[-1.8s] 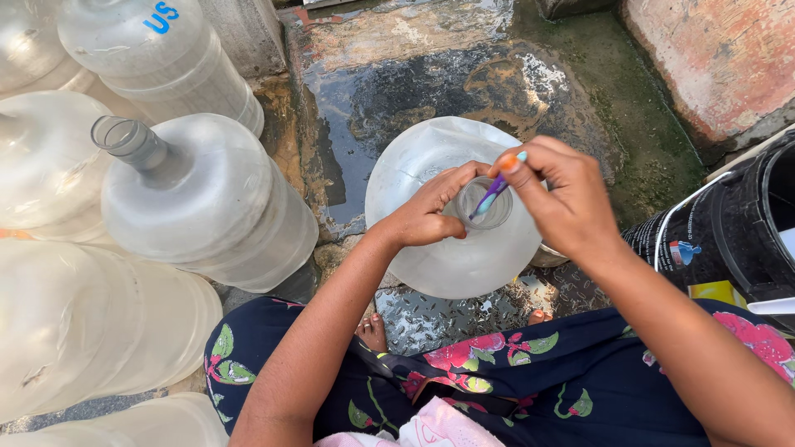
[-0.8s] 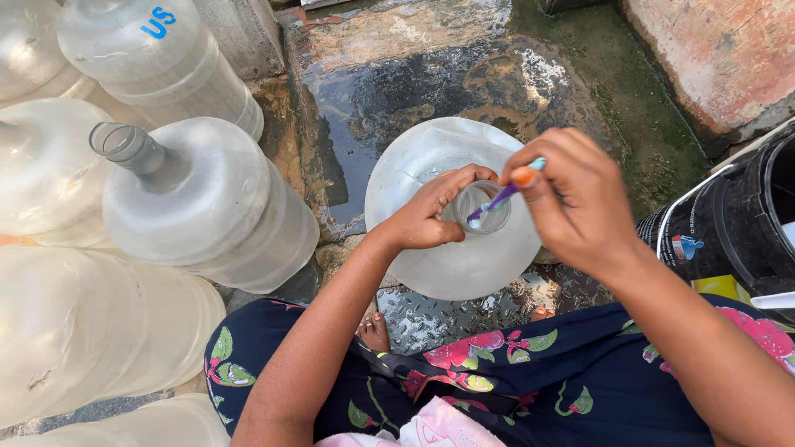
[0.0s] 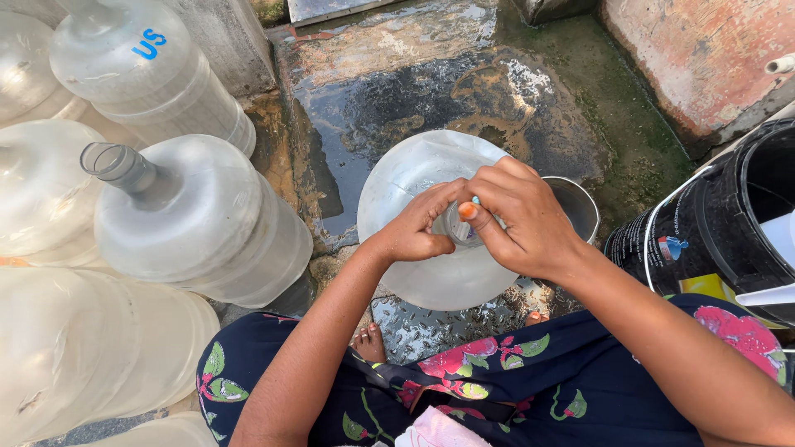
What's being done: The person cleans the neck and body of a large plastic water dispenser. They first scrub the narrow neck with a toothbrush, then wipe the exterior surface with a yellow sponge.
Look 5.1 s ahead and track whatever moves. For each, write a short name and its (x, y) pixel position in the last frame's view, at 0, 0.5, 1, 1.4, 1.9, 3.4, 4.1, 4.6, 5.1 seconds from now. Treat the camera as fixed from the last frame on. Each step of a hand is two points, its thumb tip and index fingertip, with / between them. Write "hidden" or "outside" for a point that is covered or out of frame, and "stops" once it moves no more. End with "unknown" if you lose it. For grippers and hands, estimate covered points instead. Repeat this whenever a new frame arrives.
purple and teal toothbrush: (475, 202) (481, 219) (478, 212) (480, 198) (482, 220) (528, 195) (516, 198) (527, 195) (504, 203)
left hand: (447, 249)/(479, 194) (456, 253)/(488, 199) (459, 251)/(482, 214) (456, 249)/(482, 191) (450, 254)/(489, 202) (452, 273)/(473, 165) (456, 253)/(453, 170) (462, 249)/(451, 172) (467, 250)/(459, 178)
right hand: (464, 207)/(478, 209) (472, 201)/(480, 205) (462, 204)/(472, 206) (491, 169)/(480, 188) (474, 206)/(480, 207) (548, 165)/(536, 180) (536, 179)/(532, 188) (541, 168)/(534, 181) (515, 177)/(514, 186)

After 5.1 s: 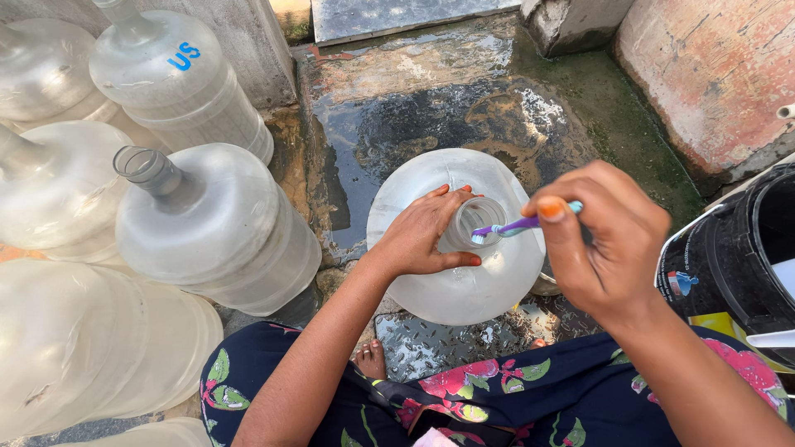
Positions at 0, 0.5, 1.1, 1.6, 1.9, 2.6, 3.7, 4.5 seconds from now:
purple and teal toothbrush: (524, 223) (513, 215) (517, 226) (507, 216) (493, 220) (488, 219) (501, 230) (506, 238)
left hand: (479, 266)/(475, 196) (459, 226)/(475, 192) (462, 228)/(477, 194) (464, 231)/(474, 192) (468, 235)/(474, 188) (475, 239)/(478, 189) (477, 245)/(484, 199) (485, 247)/(490, 199)
right hand: (537, 199)/(533, 208) (527, 187)/(522, 196) (530, 215)/(531, 206) (519, 198)/(515, 193) (500, 205)/(501, 203) (484, 203)/(494, 207) (505, 207)/(512, 220) (505, 215)/(511, 222)

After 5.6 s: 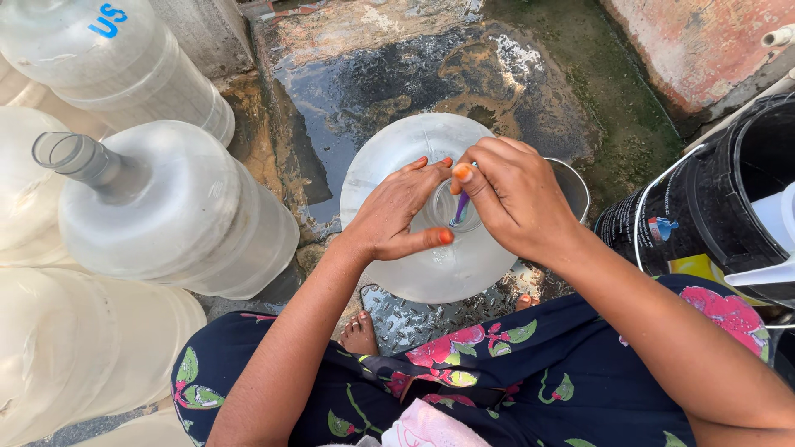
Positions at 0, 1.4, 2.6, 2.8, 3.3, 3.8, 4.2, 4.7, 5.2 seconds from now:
purple and teal toothbrush: (462, 199) (460, 192) (453, 193) (518, 172) (490, 188) (467, 199) (464, 212) (482, 213) (517, 215)
left hand: (454, 242)/(456, 169) (442, 249)/(459, 183) (415, 230)/(446, 179) (421, 232)/(450, 180) (423, 234)/(453, 179) (428, 237)/(461, 180) (433, 242)/(466, 186) (433, 244)/(469, 191) (432, 246)/(468, 194)
right hand: (458, 168)/(465, 185) (469, 164)/(460, 181) (463, 157)/(459, 163) (547, 125)/(524, 150) (503, 156)/(496, 167) (475, 180)/(477, 183) (460, 192)/(466, 191) (490, 211)/(496, 206) (533, 213)/(532, 214)

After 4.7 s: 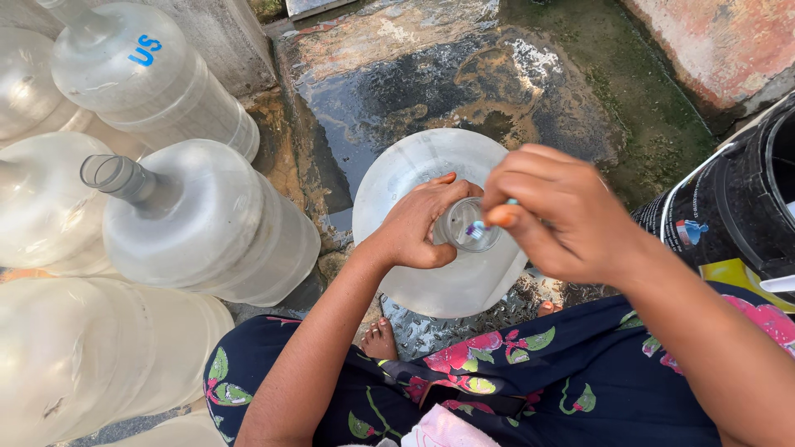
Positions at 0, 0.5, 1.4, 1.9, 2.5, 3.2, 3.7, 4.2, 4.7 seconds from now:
purple and teal toothbrush: (487, 222) (520, 224) (481, 218) (471, 211) (461, 203) (512, 203) (519, 211) (494, 212) (472, 219)
large translucent plastic water jug: (445, 223) (446, 222) (444, 222) (445, 221) (436, 218) (437, 211) (436, 211) (433, 210) (439, 218)
left hand: (445, 252)/(479, 198) (444, 254)/(478, 202) (445, 251)/(477, 199) (444, 251)/(479, 193) (465, 235)/(451, 174) (436, 239)/(472, 192) (433, 242)/(474, 200) (429, 240)/(467, 201) (438, 247)/(476, 201)
right hand: (494, 220)/(501, 215) (534, 221)/(536, 221) (482, 218)/(494, 213) (467, 218)/(471, 211) (457, 220)/(463, 206) (525, 178)/(522, 185) (529, 188)/(528, 194) (506, 201)/(510, 202) (471, 211)/(479, 207)

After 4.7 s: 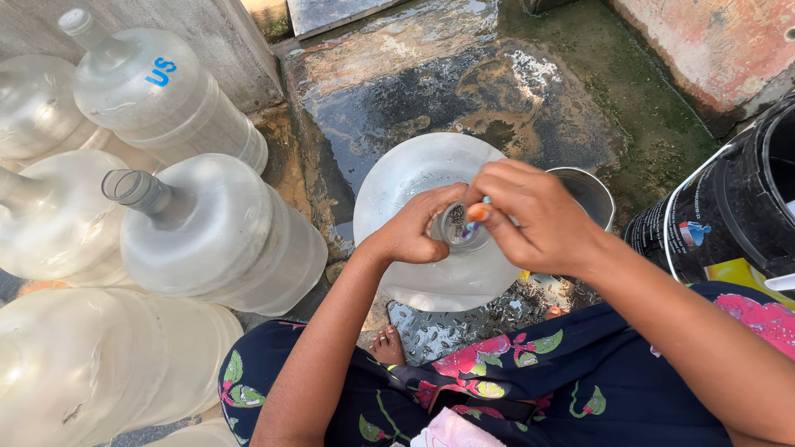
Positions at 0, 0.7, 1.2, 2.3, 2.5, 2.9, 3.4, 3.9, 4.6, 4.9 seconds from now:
purple and teal toothbrush: (473, 221) (513, 232) (490, 224) (470, 220) (500, 237) (481, 221) (477, 220) (470, 219) (475, 207) (475, 213)
left hand: (442, 250)/(479, 205) (444, 252)/(482, 214) (448, 252)/(483, 211) (443, 253)/(483, 205) (439, 253)/(480, 212) (454, 261)/(475, 210) (449, 189)/(473, 203) (454, 181)/(465, 202) (447, 177)/(469, 194) (446, 178)/(473, 195)
right hand: (472, 213)/(481, 210) (534, 241)/(537, 238) (502, 229)/(509, 223) (459, 231)/(472, 222) (515, 259)/(520, 246) (478, 212)/(485, 208) (479, 203)/(485, 202) (463, 200)/(474, 198) (489, 183)/(485, 180) (491, 200)/(488, 192)

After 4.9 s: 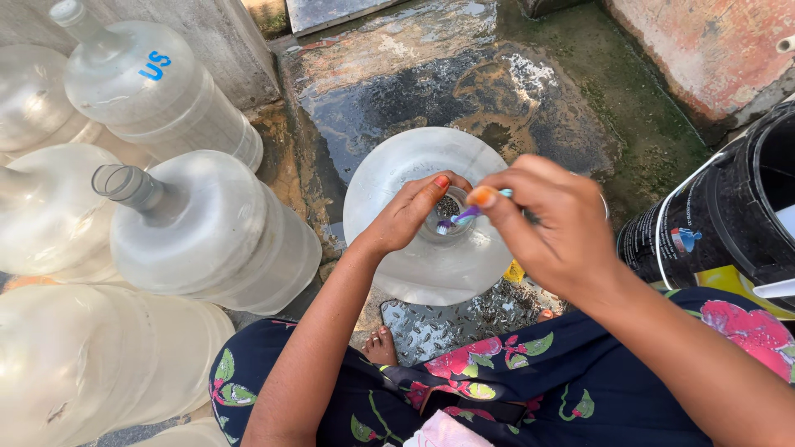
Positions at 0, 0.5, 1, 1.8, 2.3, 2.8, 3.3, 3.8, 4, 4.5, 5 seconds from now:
purple and teal toothbrush: (470, 212) (472, 222) (483, 231) (471, 208) (483, 204) (469, 205) (458, 211) (456, 211) (473, 205) (460, 207) (461, 210)
large translucent plastic water jug: (432, 216) (428, 219) (424, 227) (430, 233) (433, 230) (428, 230) (425, 225) (433, 224) stops
left hand: (441, 178)/(467, 196) (441, 178)/(468, 197) (439, 189)/(467, 199) (461, 247)/(459, 187) (468, 251)/(477, 192) (470, 248)/(472, 191) (474, 232)/(440, 174) (474, 230)/(445, 181) stops
right hand: (485, 199)/(483, 192) (490, 218)/(488, 204) (504, 222)/(499, 211) (478, 198)/(475, 193) (499, 189)/(487, 187) (481, 189)/(474, 188) (463, 199)/(460, 195) (460, 204)/(459, 198) (483, 194)/(478, 191) (466, 199)/(461, 197) (462, 199)/(462, 197)

